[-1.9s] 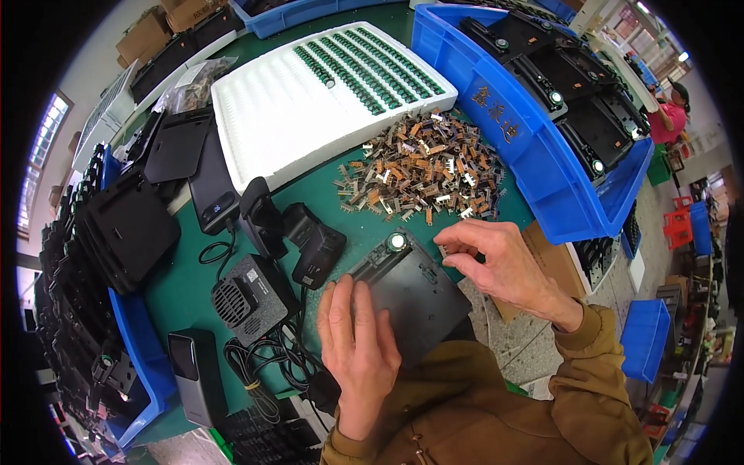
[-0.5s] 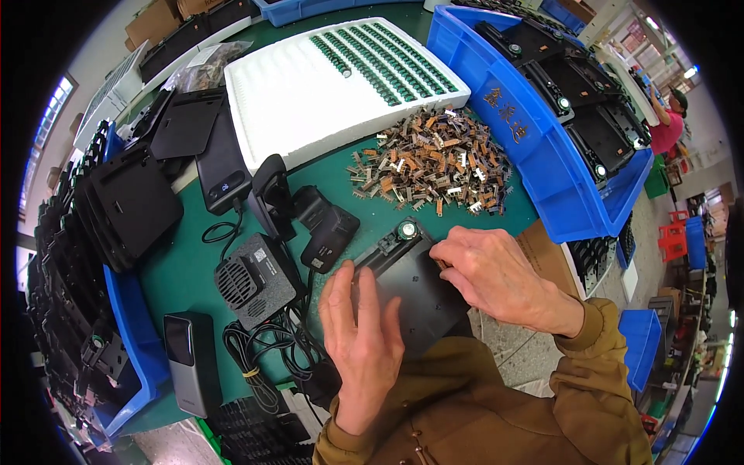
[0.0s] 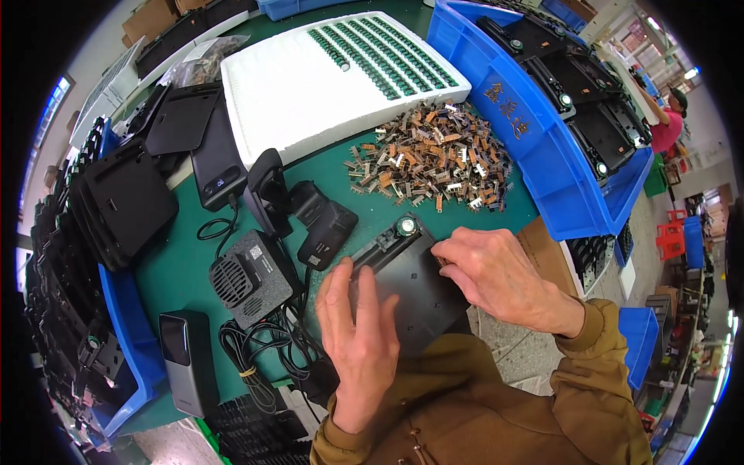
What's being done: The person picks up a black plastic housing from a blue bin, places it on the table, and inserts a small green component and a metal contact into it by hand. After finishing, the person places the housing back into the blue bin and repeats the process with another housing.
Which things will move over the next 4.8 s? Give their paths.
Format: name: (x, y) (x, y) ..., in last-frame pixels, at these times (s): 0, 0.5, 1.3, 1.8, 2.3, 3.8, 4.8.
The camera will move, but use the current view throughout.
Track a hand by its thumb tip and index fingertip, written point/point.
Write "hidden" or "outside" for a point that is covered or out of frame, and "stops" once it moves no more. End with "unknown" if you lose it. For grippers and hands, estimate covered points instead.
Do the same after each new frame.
black plastic housing with green component: (402, 284) (402, 284) (402, 284) (411, 280) (582, 191) (621, 120) (619, 119)
small brown metal contact: (441, 260) (439, 261) (432, 260) (442, 257) (614, 184) (636, 133) (632, 136)
right hand: (452, 276)/(443, 257) (456, 280)/(448, 259) (462, 277)/(466, 256) (471, 297)/(467, 270) (630, 240)/(626, 212) (623, 138)/(628, 142) (622, 139)/(621, 139)

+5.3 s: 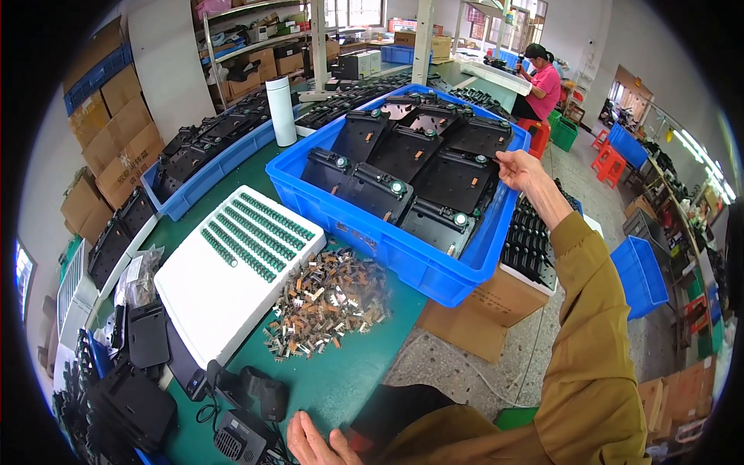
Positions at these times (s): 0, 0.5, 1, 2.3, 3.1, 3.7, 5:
black plastic housing: (148, 335) (148, 335) (148, 335) (149, 337) (157, 327) (146, 314) (312, 423)
left hand: (332, 429)/(304, 414) (332, 428)/(302, 413) (333, 431)/(300, 418) (367, 404)/(337, 400) (367, 406)/(339, 401) (366, 407)/(337, 402) (349, 444)/(317, 433)
right hand: (493, 152)/(498, 153) (494, 152)/(497, 153) (492, 159)/(495, 160) (180, 358)/(154, 311) (175, 340)/(153, 288) (156, 306)/(147, 278) (363, 445)/(312, 372)

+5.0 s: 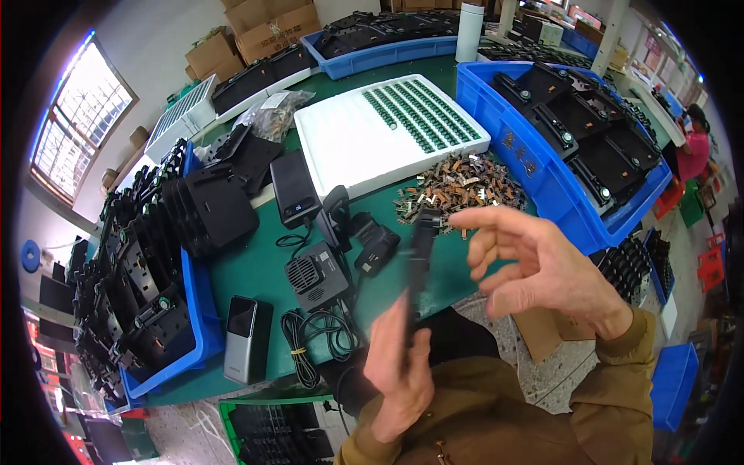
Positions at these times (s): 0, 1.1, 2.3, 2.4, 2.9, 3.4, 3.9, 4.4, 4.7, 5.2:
black plastic housing: (416, 285) (441, 288) stops
small round green component: hidden hidden hidden hidden hidden (398, 125) (400, 112) (450, 242) (442, 246) (442, 246)
left hand: (425, 331)/(402, 304) (457, 348)/(432, 299) (452, 351)/(430, 303) (453, 351)/(430, 304) (464, 347)/(438, 304) (463, 348)/(437, 306) stops
right hand: (478, 315)/(453, 232) (467, 275)/(465, 245) (468, 239)/(461, 231) (467, 236)/(460, 229) (413, 124)/(404, 118) (405, 130)/(401, 124) (405, 118)/(396, 111) (457, 250)/(447, 238) (450, 254)/(442, 243) (453, 256)/(442, 242)

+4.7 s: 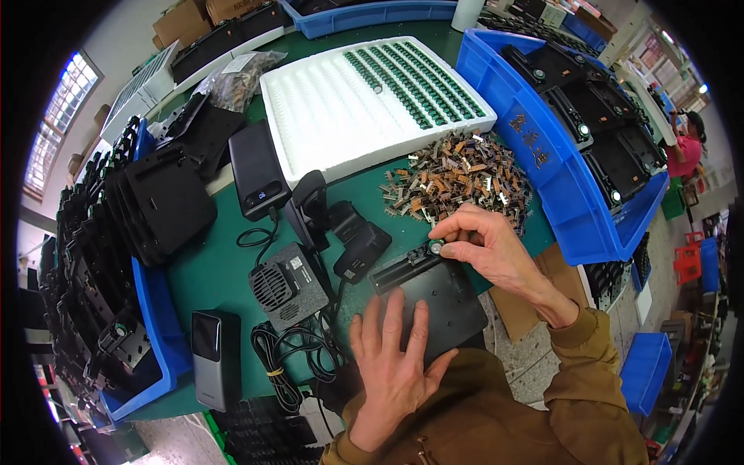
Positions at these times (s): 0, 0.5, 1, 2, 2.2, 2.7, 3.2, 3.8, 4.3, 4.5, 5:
right hand: (442, 252)/(433, 239) (446, 255)/(434, 239) (449, 256)/(443, 239) (447, 256)/(435, 238) (443, 258)/(436, 243) (459, 254)/(451, 233) (464, 246)/(458, 226) (472, 242)/(467, 229) (490, 254)/(487, 241) (488, 248)/(482, 236) (453, 239)/(445, 230)

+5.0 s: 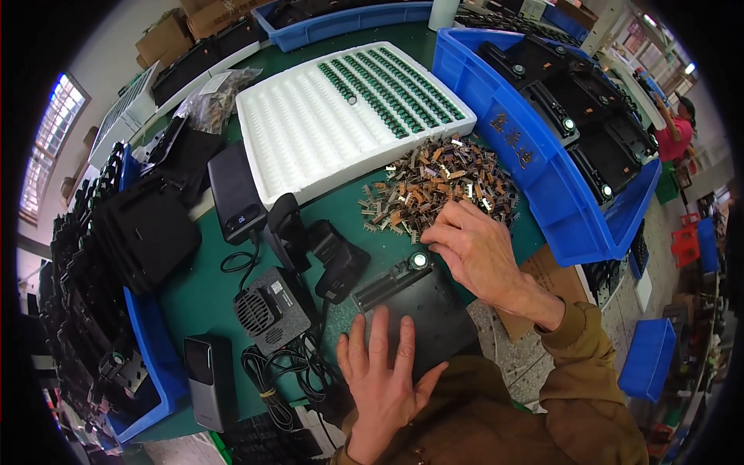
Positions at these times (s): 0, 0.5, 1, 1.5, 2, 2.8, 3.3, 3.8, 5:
small brown metal contact: hidden (436, 245) (447, 262) (444, 264) (445, 262) (453, 267) (456, 275) (452, 270) (450, 297)
right hand: (439, 248)/(430, 240) (448, 253)/(440, 242) (459, 263)/(454, 255) (463, 264)/(450, 256) (461, 267)/(449, 254) (463, 276)/(451, 258) (464, 284)/(455, 268) (473, 271)/(458, 264) (462, 300)/(445, 291)

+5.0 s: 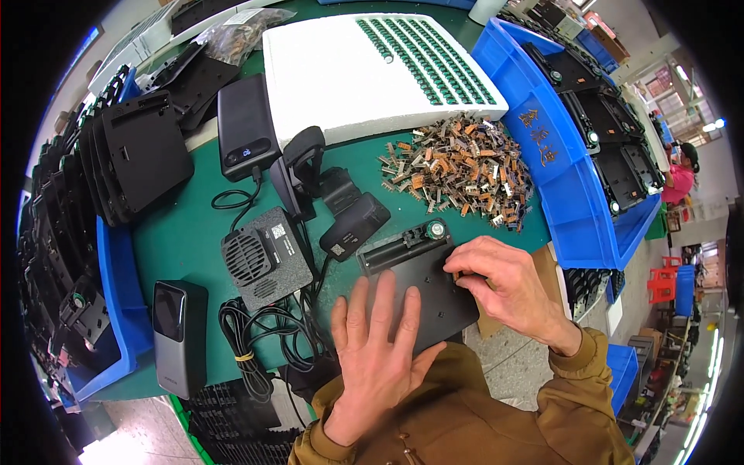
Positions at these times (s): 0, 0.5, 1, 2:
right hand: (465, 281)/(452, 268) (463, 284)/(453, 271) (466, 282)/(459, 268) (474, 283)/(467, 264)

